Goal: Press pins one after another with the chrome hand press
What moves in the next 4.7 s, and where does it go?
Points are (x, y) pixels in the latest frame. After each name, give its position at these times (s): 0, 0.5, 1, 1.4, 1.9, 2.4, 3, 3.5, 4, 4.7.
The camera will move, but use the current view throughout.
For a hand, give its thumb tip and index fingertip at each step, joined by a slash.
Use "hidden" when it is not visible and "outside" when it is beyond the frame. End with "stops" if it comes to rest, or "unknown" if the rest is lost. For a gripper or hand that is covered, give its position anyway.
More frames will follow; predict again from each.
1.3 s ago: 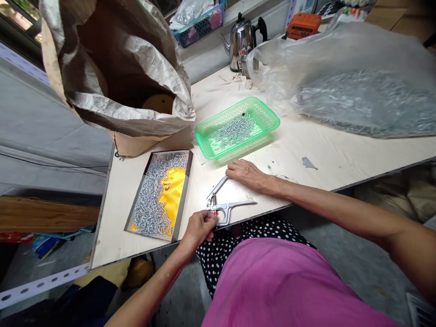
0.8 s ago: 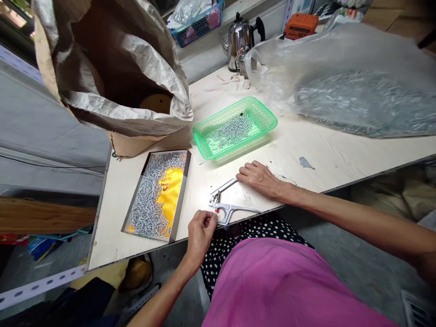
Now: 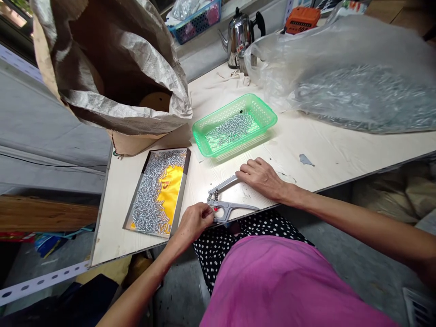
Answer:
chrome hand press: (223, 202) (222, 200) (224, 199) (224, 200) (224, 200) (226, 199) (234, 193) (235, 190) (221, 196) (221, 201)
left hand: (210, 215)/(211, 220) (212, 215)/(211, 223) (217, 214)/(213, 219) (217, 214)/(213, 220) (217, 214)/(213, 219) (228, 210)/(225, 201) (245, 200)/(241, 189) (244, 196)/(239, 182) (266, 223)/(259, 204) (266, 249)/(266, 235)
right hand: (241, 174)/(242, 178) (241, 174)/(241, 178) (241, 212)/(233, 178) (243, 206)/(231, 181) (241, 207)/(233, 179) (240, 205)/(229, 186) (249, 198)/(249, 191) (247, 196)/(244, 181) (239, 171)/(242, 172) (203, 206)/(205, 208)

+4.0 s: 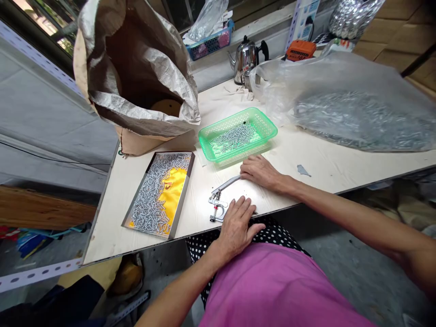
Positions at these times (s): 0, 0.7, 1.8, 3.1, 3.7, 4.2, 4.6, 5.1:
chrome hand press: (223, 199) (221, 203) (224, 202) (225, 203) (225, 203) (225, 203) (225, 203) (231, 203)
left hand: (265, 227)/(259, 208) (265, 251)/(265, 238) (173, 181)/(175, 185) (218, 215)/(215, 219) (219, 216)/(215, 219) (221, 215)/(214, 220) (222, 214)/(214, 220) (235, 211)/(234, 191)
right hand: (241, 176)/(244, 177) (204, 208)/(206, 210) (236, 208)/(236, 209) (236, 212)/(231, 189) (240, 211)/(229, 183) (240, 210)/(231, 186) stops

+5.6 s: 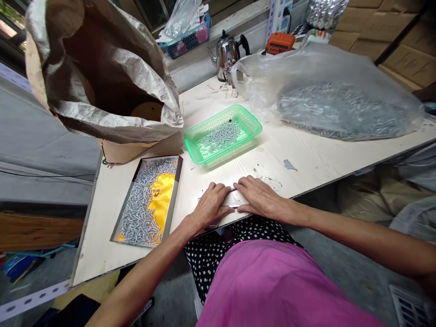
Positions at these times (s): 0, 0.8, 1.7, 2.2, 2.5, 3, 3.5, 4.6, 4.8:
chrome hand press: (226, 200) (209, 206) (199, 218) (208, 207) (209, 205) (210, 204) (209, 208) (220, 203) (222, 202)
small metal pin: hidden hidden hidden (167, 196) (201, 217) (203, 218) (203, 222) hidden hidden
left hand: (235, 209)/(234, 191) (243, 222)/(240, 203) (155, 197)/(158, 196) (166, 196)/(168, 199) (201, 215)/(200, 221) (209, 218)/(200, 225) (210, 223)/(199, 229) (227, 214)/(226, 189) (234, 214)/(231, 190)
right hand: (239, 208)/(235, 191) (234, 189)/(234, 185) (185, 194)/(188, 196) (219, 211)/(220, 210) (223, 212)/(225, 213) (225, 210)/(224, 212) (227, 215)/(216, 183) (236, 215)/(226, 188) (236, 212)/(230, 191)

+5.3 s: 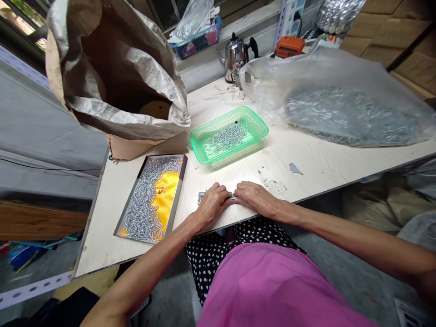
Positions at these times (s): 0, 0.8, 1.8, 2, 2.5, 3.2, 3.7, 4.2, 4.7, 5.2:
chrome hand press: (227, 197) (207, 208) (197, 209) (206, 208) (213, 204) (215, 204) (215, 206) (214, 207) (216, 207) (228, 201)
small metal pin: hidden hidden hidden hidden (189, 198) (208, 217) (209, 220) (209, 221) hidden hidden
left hand: (236, 202)/(231, 200) (253, 235)/(246, 213) (160, 179)/(161, 181) (157, 182)/(160, 184) (184, 199)/(186, 200) (210, 218)/(204, 225) (216, 222)/(204, 228) (215, 222)/(207, 226) (212, 214)/(210, 214) (236, 212)/(234, 189)
right hand: (233, 200)/(238, 200) (225, 185)/(225, 185) (203, 171)/(203, 172) (220, 211)/(221, 211) (230, 211)/(234, 214) (235, 209)/(234, 212) (232, 214)/(230, 204) (235, 213)/(219, 184) (234, 209)/(219, 189) (243, 209)/(237, 193)

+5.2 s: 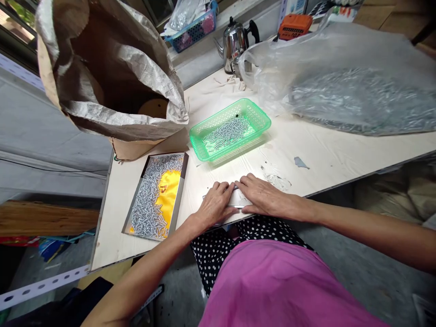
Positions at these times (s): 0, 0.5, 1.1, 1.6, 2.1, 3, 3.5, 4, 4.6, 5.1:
chrome hand press: (229, 200) (230, 196) (213, 206) (211, 210) (205, 211) (214, 205) (216, 205) (215, 205) (215, 207) (220, 207)
small metal pin: hidden hidden hidden hidden hidden (190, 198) (208, 217) (210, 219) (209, 219) hidden
left hand: (238, 210)/(235, 187) (240, 199)/(235, 198) (259, 232)/(252, 209) (232, 249)/(236, 240) (168, 176)/(171, 177) (188, 197)/(189, 197) (210, 214)/(208, 221) (212, 218)/(207, 226) (213, 217)/(209, 224) (225, 214)/(223, 198)
right hand: (244, 207)/(238, 191) (237, 196)/(240, 198) (234, 177)/(236, 178) (204, 220)/(207, 221) (201, 144)/(200, 141) (227, 211)/(230, 213) (228, 211)/(230, 213) (228, 213)/(228, 210) (232, 211)/(219, 186) (230, 209)/(217, 189)

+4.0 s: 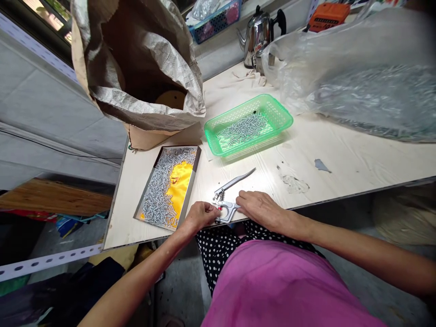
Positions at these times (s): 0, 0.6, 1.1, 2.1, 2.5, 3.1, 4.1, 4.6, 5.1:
chrome hand press: (227, 200) (227, 202) (232, 202) (241, 191) (225, 196) (225, 199) (223, 205) stops
left hand: (223, 212)/(216, 220) (224, 212)/(218, 218) (236, 209)/(236, 193) (249, 198)/(244, 188) (264, 225)/(260, 205) (263, 229)/(256, 210) (162, 194)/(153, 188) (189, 197)/(182, 184) (176, 203)/(166, 191)
right hand: (239, 208)/(239, 205) (243, 207)/(233, 181) (242, 205)/(231, 184) (252, 198)/(252, 188) (252, 177)/(253, 178) (207, 205)/(211, 206) (161, 179)/(158, 170) (175, 171)/(170, 173) (177, 191)/(171, 182)

